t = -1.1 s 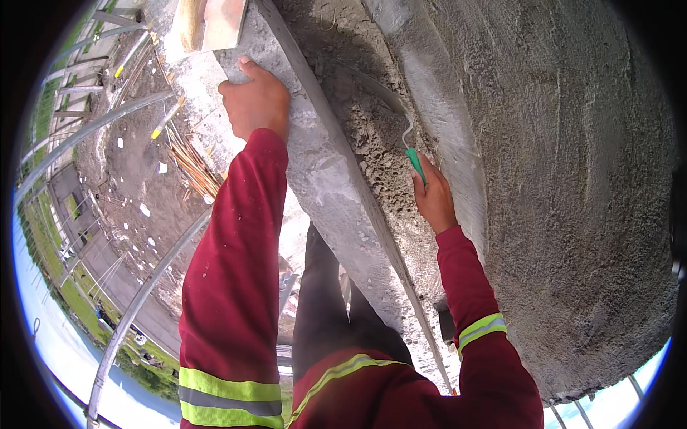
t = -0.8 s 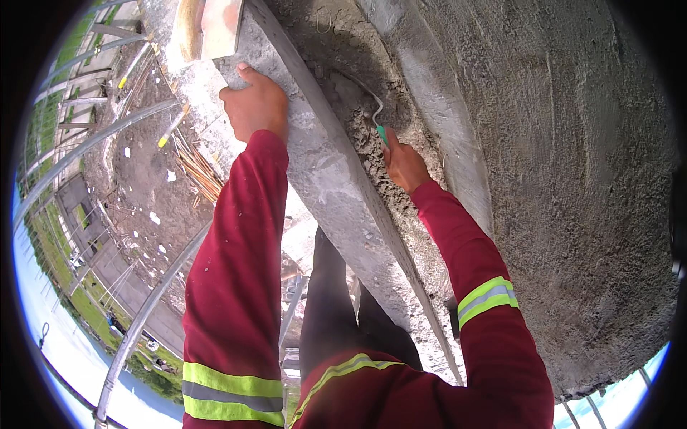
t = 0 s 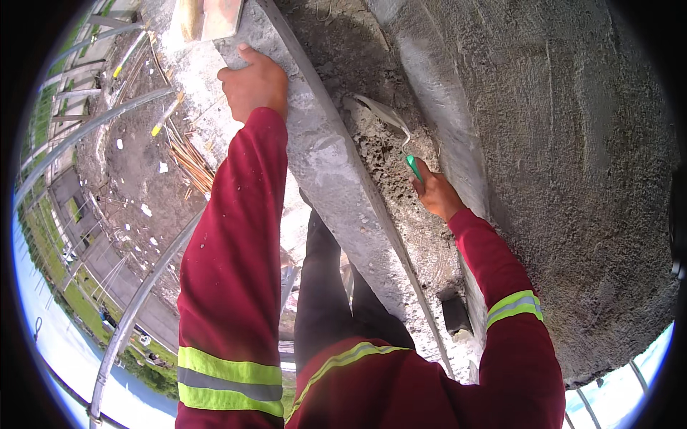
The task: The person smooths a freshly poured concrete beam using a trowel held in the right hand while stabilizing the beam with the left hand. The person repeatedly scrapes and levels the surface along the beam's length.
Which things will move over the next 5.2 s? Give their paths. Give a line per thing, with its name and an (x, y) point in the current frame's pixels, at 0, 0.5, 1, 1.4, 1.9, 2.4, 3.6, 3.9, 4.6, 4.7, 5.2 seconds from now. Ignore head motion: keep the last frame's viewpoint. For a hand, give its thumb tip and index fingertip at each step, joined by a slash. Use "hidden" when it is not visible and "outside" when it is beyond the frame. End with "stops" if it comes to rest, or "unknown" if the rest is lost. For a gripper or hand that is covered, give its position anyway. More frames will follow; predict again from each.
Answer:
pointed trowel with green handle: (394, 123) (407, 190) (379, 110) (377, 97) (440, 115) (271, 205) (429, 228) (439, 205) (401, 124) (387, 131) (352, 67)
left hand: (244, 46)/(230, 77) (241, 47)/(226, 78) (244, 47)/(227, 78) (249, 46)/(236, 74) (241, 133)/(246, 131) (328, 341)/(320, 333) (216, 293)/(221, 293) (178, 206)/(189, 199) (231, 58)/(237, 87) stops
right hand: (415, 180)/(417, 160) (417, 231)/(412, 236) (393, 140)/(391, 143) (407, 136)/(405, 150) (482, 175)/(474, 185) (368, 269)/(390, 265) (406, 285)/(413, 270) (424, 251)/(423, 242) (398, 162)/(404, 158) (388, 165)/(394, 163) (372, 109)/(374, 100)

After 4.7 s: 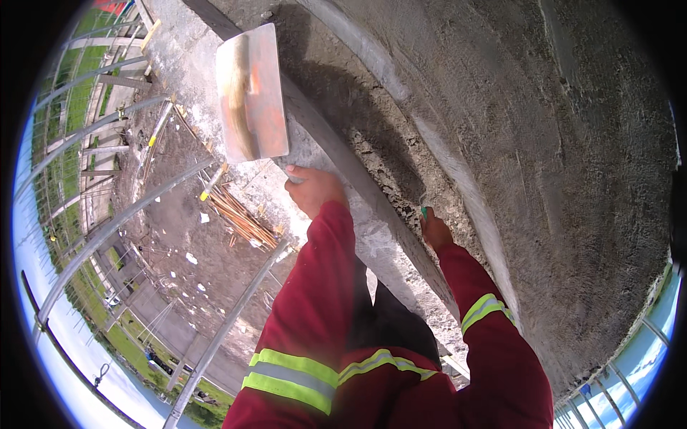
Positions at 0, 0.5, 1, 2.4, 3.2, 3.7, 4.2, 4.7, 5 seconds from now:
pointed trowel with green handle: (416, 189) (378, 138) (421, 171) (447, 225) (401, 170) (409, 183) (439, 189) (311, 169) (160, 255)
left hand: (286, 168)/(294, 182) (287, 167)/(290, 183) (286, 167)/(291, 184) (285, 166)/(290, 181) (287, 166)/(294, 181) (291, 163)/(297, 178) (301, 158)/(305, 168) (322, 147)/(303, 162) (323, 150)/(308, 161)
right hand: (422, 218)/(427, 214) (401, 173)/(401, 164) (447, 214)/(447, 206) (457, 255)/(454, 263) (418, 196)/(429, 211) (433, 204)/(447, 219) (467, 213)/(478, 232) (363, 208)/(405, 224) (204, 268)/(209, 256)

